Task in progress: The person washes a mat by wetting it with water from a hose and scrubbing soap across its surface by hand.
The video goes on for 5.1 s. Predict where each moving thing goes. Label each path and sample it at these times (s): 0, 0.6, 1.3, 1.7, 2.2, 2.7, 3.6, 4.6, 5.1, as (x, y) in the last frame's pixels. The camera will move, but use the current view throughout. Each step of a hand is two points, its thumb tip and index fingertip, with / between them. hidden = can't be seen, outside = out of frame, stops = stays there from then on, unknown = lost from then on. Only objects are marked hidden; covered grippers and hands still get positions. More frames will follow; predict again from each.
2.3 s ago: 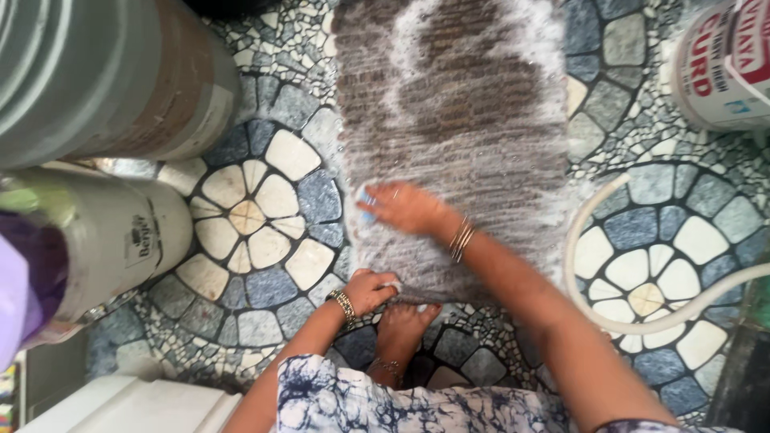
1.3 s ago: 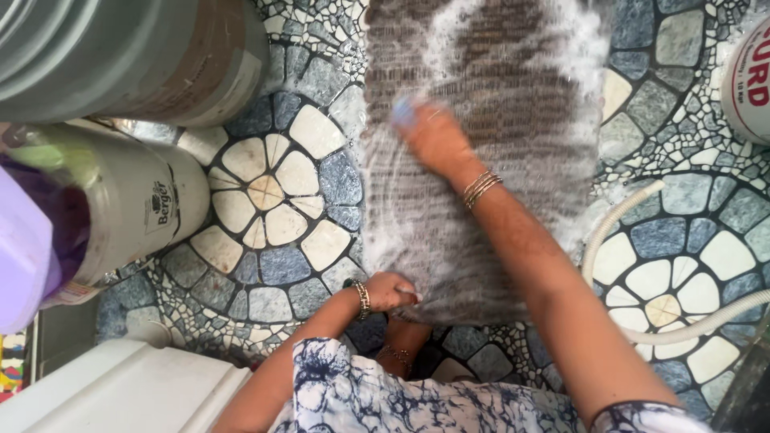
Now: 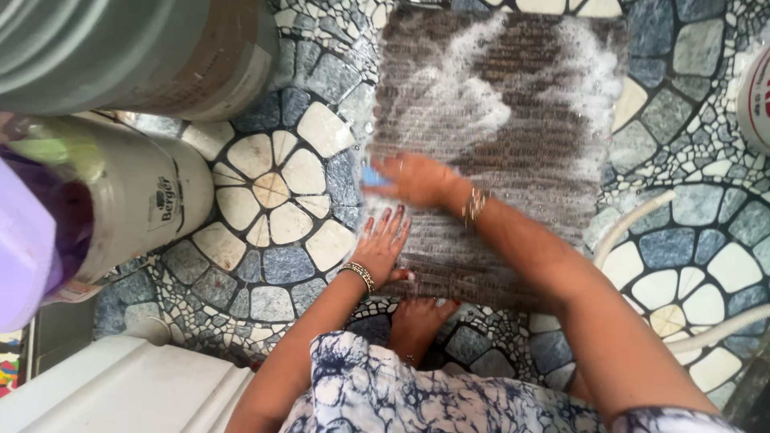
blue soap bar: (377, 177) (413, 95) (398, 108) (452, 34) (532, 122) (414, 139) (395, 156) (395, 130) (417, 114)
brown woven mat: (491, 159) (494, 153) (494, 153) (494, 153) (494, 153) (478, 164) (469, 187) (471, 187) (464, 186)
left hand: (413, 280)/(408, 219) (414, 279)/(410, 218) (413, 279)/(411, 219) (415, 279)/(409, 221) (412, 282)/(409, 220) (409, 272)/(417, 237) (396, 220)/(375, 148) (388, 230)/(363, 143) (385, 193)/(391, 139)
right hand: (390, 187)/(360, 186) (433, 115)/(399, 107) (409, 123)/(396, 115) (440, 48)/(448, 17) (524, 134)/(544, 109) (423, 149)/(417, 127) (419, 149)/(418, 123) (405, 136)/(400, 114) (412, 137)/(409, 108)

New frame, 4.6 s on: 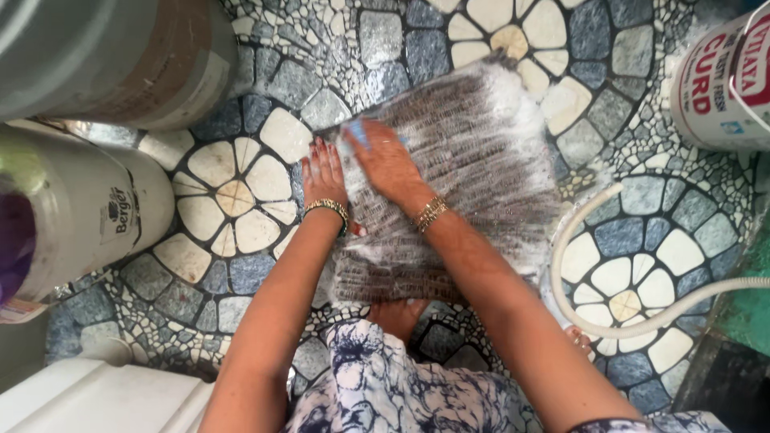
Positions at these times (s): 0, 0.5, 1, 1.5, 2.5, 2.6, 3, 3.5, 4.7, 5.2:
blue soap bar: (359, 133) (380, 118) (414, 96) (433, 99) (386, 116) (387, 117) (385, 115) (385, 118) (387, 118) (421, 163)
left hand: (357, 234)/(327, 148) (352, 198)/(355, 143) (360, 237)/(359, 142) (361, 237)/(363, 141) unknown
right hand: (369, 139)/(363, 117) (375, 139)/(371, 111) (419, 115)/(410, 87) (433, 114)/(437, 92) (388, 134)/(387, 98) (388, 134)/(388, 98) (388, 134)/(388, 98) (385, 137)/(387, 100) (387, 134)/(387, 99) (440, 180)/(434, 152)

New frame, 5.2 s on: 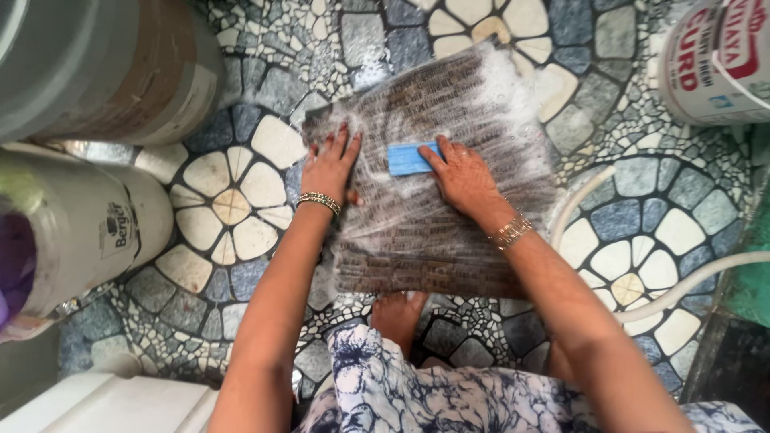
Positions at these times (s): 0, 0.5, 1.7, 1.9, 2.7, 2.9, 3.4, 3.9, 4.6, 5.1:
blue soap bar: (413, 159) (443, 157) stops
brown woven mat: (433, 178) (450, 176) stops
left hand: (356, 212)/(357, 135) (360, 195)/(348, 147) (389, 232)/(363, 178) (381, 209)/(379, 187) (424, 294)/(427, 276) (432, 285)/(410, 270) (422, 287)/(423, 267) (430, 269)/(411, 252) (415, 291)/(428, 270) (436, 278)/(412, 259)
right hand: (433, 174)/(426, 146) (453, 165)/(455, 158) (600, 315)/(608, 307) (579, 318)/(587, 306) (582, 313)/(589, 299) (584, 315)/(590, 301) (584, 312)/(592, 295) (585, 302)/(596, 284) (581, 303)/(594, 282) (598, 292)/(609, 273)

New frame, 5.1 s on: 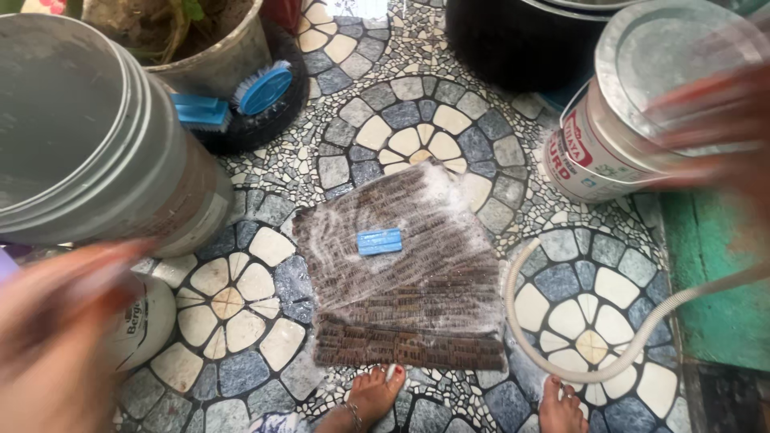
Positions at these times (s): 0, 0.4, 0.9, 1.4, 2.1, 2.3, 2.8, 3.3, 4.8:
blue soap bar: (379, 242) (366, 255) (410, 224) (383, 229) (383, 215) (347, 229) (314, 238) (367, 218) (423, 271)
brown woven mat: (407, 266) (407, 266) (407, 266) (407, 266) (407, 266) (407, 266) (407, 266) (407, 266) (391, 281)
left hand: (402, 373)/(384, 365) (339, 280)/(332, 261) (360, 323)/(333, 261) (361, 344)/(328, 282) (343, 317)/(312, 252) (343, 316)/(311, 253) (340, 317)/(309, 260) (337, 319)/(309, 255) (336, 276)/(312, 241)
right hand: (544, 369)/(550, 351) (365, 269)/(363, 250) (411, 246)/(405, 235) (389, 249)/(385, 229) (383, 228)/(387, 217) (357, 244)/(350, 227) (326, 252)/(311, 242) (364, 228)/(368, 228) (418, 257)/(418, 242)

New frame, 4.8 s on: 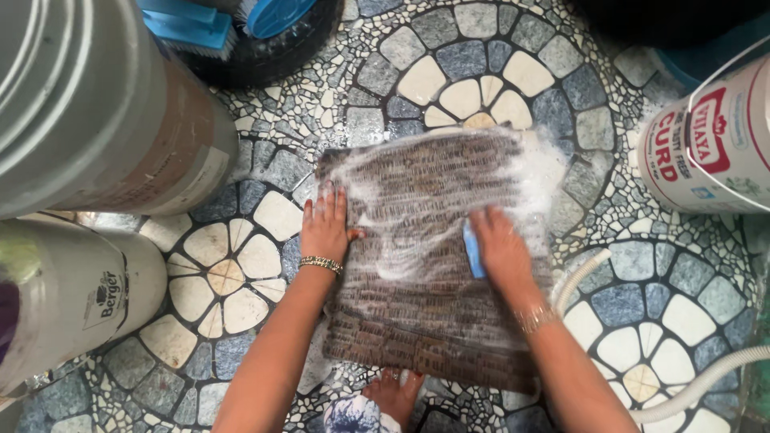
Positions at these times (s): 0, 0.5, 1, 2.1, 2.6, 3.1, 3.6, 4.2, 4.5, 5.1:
blue soap bar: (475, 248) (486, 245) (479, 240) (492, 207) (413, 248) (389, 263) (482, 235) (434, 179) (410, 210) (425, 264)
brown woven mat: (433, 253) (438, 253) (438, 255) (452, 223) (443, 223) (443, 223) (443, 223) (464, 166) (458, 168) (457, 184)
left hand: (364, 235)/(338, 188) (395, 281)/(375, 234) (393, 276)/(373, 225) (393, 310)/(369, 231) (385, 318)/(365, 232) (388, 335)/(365, 252) (386, 330)/(361, 240) (364, 243)/(387, 211) (385, 241)/(387, 207) (383, 328)/(392, 322)
right hand: (473, 231)/(476, 211) (475, 206)/(501, 174) (458, 252)/(491, 216) (480, 219)/(490, 203) (411, 264)/(401, 247) (389, 272)/(396, 255) (470, 242)/(479, 240) (427, 188)/(436, 173) (409, 226)/(412, 198) (417, 264)/(423, 255)

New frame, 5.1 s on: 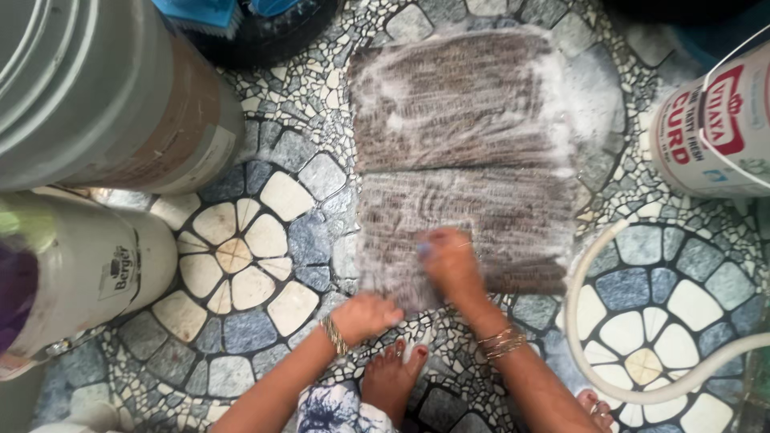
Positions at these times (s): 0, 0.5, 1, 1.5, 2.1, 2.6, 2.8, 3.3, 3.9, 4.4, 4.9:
blue soap bar: (428, 249) (369, 292) (353, 295) (371, 308) (394, 323) (385, 304) (484, 276) (399, 272) (451, 201) (391, 205) (376, 201)
brown woven mat: (463, 168) (458, 187) stops
left hand: (386, 311)/(394, 305) (360, 347)/(377, 336) (357, 355)/(373, 340) (361, 340)/(362, 303) (362, 338)/(374, 251) (362, 339)/(373, 253) (364, 341)/(375, 253) (365, 339)/(373, 253) (365, 340)/(368, 255) (371, 338)/(371, 258) (373, 334)/(373, 259)
right hand: (420, 248)/(427, 239) (392, 290)/(367, 263) (358, 309)/(341, 284) (363, 316)/(365, 285) (391, 326)/(389, 295) (391, 310)/(409, 272) (478, 280)/(492, 258) (402, 282)/(403, 252) (450, 208)/(468, 177) (389, 221)/(387, 193) (370, 221)/(367, 189)

